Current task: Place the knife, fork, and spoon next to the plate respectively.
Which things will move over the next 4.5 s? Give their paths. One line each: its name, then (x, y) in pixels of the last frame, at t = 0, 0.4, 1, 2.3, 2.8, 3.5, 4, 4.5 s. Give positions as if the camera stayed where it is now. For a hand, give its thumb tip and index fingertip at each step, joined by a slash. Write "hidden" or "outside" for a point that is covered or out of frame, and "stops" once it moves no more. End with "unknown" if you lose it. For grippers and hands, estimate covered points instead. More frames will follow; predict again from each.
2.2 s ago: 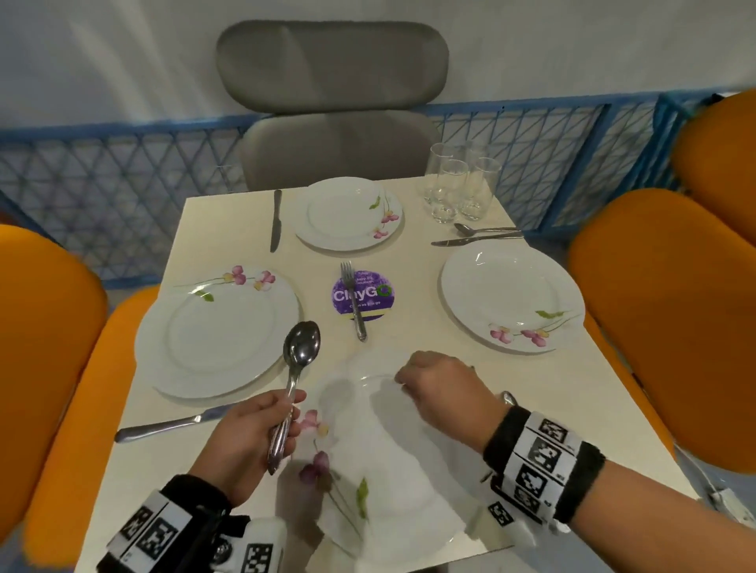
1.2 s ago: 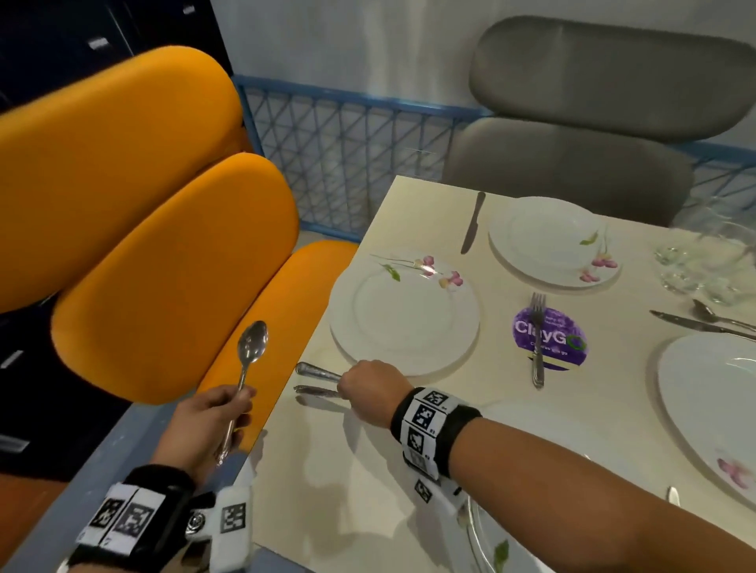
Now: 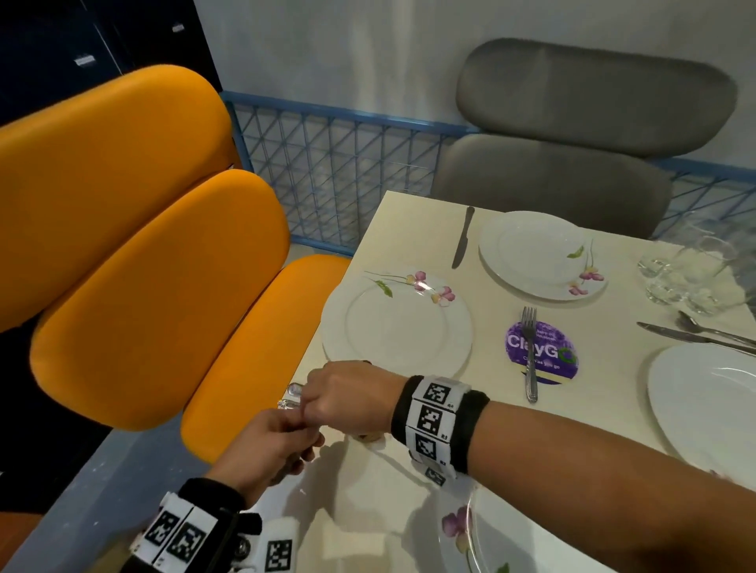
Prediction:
metal spoon: (295, 398) (346, 393) hidden hidden hidden (455, 225) stops
left hand: (316, 429)/(319, 444) (373, 425)/(385, 429) unknown
right hand: (333, 408)/(323, 411) (392, 407)/(393, 404) unknown

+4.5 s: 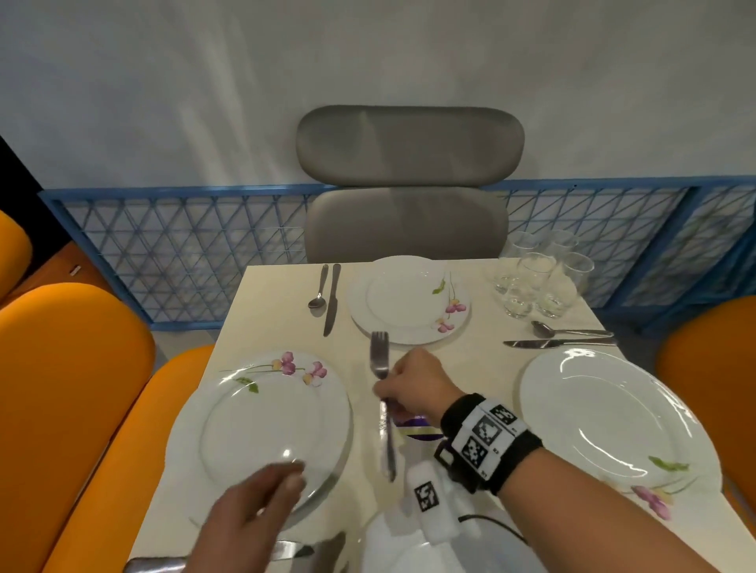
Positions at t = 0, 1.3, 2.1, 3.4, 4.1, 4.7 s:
metal fork: hidden (671, 514) (677, 557) (683, 537) stops
metal fork: hidden (343, 499) (432, 499) outside outside outside
metal fork: hidden (335, 482) (407, 486) (352, 556) outside outside
metal fork: hidden (335, 482) (407, 486) (352, 556) outside outside

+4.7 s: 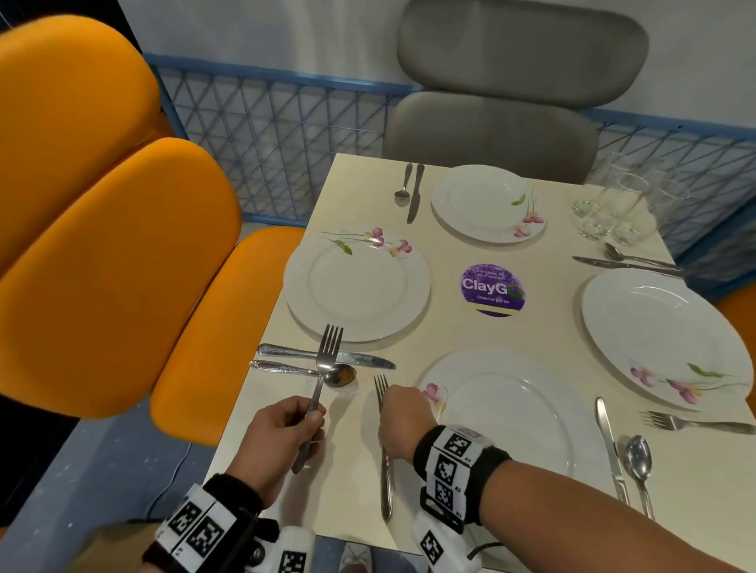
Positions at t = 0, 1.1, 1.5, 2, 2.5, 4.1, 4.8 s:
metal fork: (315, 396) (316, 397) (321, 395) (325, 398) (366, 336) (354, 211) (374, 213)
metal fork: (315, 396) (316, 396) (321, 395) (325, 397) (329, 348) (263, 309) (298, 305)
left hand: (315, 417)/(324, 423) (316, 416)/(325, 422) (320, 416)/(329, 422) (328, 417)/(333, 422) (343, 378)/(332, 379) (283, 333)/(280, 344) (302, 329)/(313, 325)
right hand: (394, 419)/(394, 419) (386, 427)/(385, 422) (389, 426)/(386, 424) (390, 423)/(390, 432) (354, 373)/(342, 375) (355, 218)/(352, 219) (331, 223)/(327, 224)

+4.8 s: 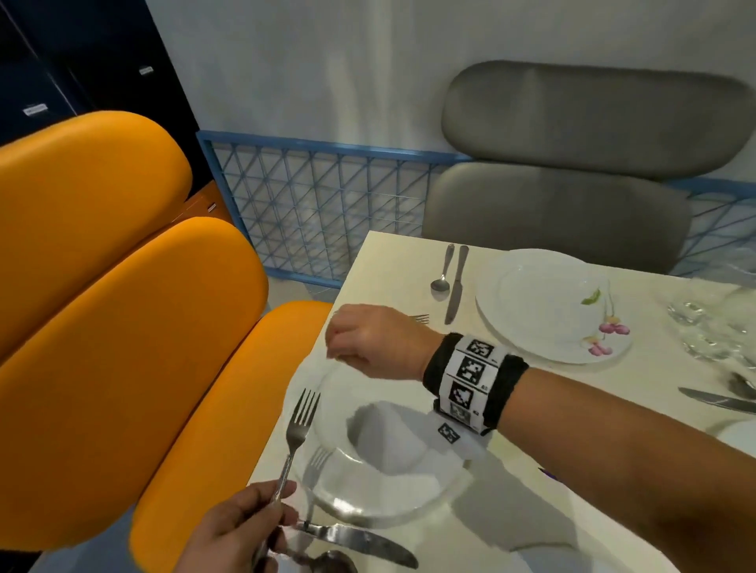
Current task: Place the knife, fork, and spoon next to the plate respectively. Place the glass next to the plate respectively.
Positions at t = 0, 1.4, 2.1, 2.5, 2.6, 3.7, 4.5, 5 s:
metal fork: (285, 470) hidden hidden hidden hidden (643, 303) stops

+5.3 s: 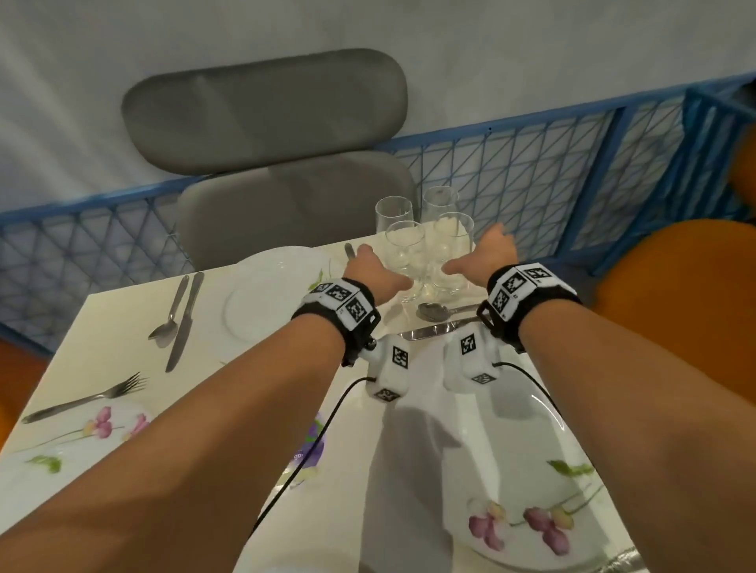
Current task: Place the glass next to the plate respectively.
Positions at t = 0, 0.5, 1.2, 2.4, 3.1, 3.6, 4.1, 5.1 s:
clear drinking glass: (405, 260) (408, 261) (249, 340) (201, 381) (195, 383) stops
clear drinking glass: (451, 253) (449, 255) (353, 310) (312, 353) (314, 353) (337, 369) stops
left hand: (409, 283)/(369, 254) (430, 261)/(393, 240) (274, 345)/(236, 311) (216, 389)/(178, 353) (218, 398)/(173, 349) (206, 367)/(152, 293) (441, 243)/(392, 229) (421, 232)/(374, 212)
right hand: (444, 268)/(493, 234) (432, 263)/(464, 232) (325, 321)/(364, 275) (286, 374)/(325, 321) (289, 380)/(332, 317) (318, 330)/(374, 273) (457, 250)/(489, 231) (432, 235)/(463, 200)

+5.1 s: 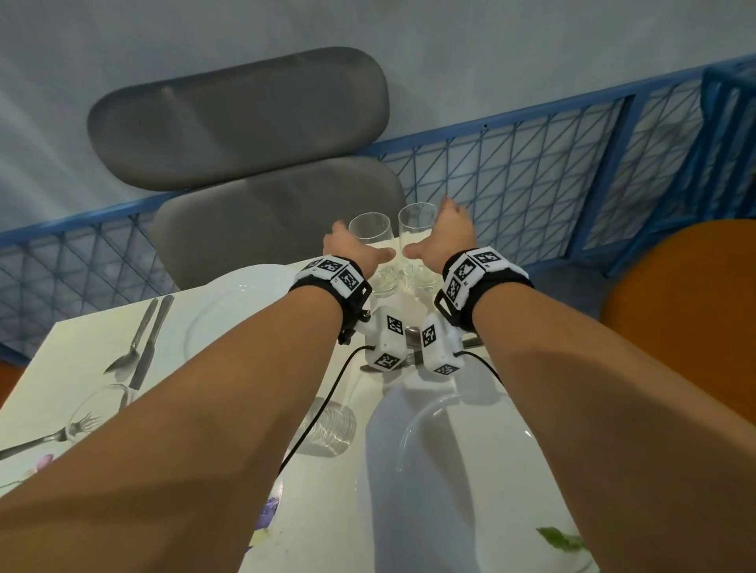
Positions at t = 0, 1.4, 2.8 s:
clear drinking glass: (374, 252) outside outside
clear drinking glass: (419, 243) (240, 562) outside
left hand: (394, 248)/(344, 226) outside/(36, 563) outside
right hand: (407, 250)/(443, 209) outside/(270, 468) outside/(239, 559)

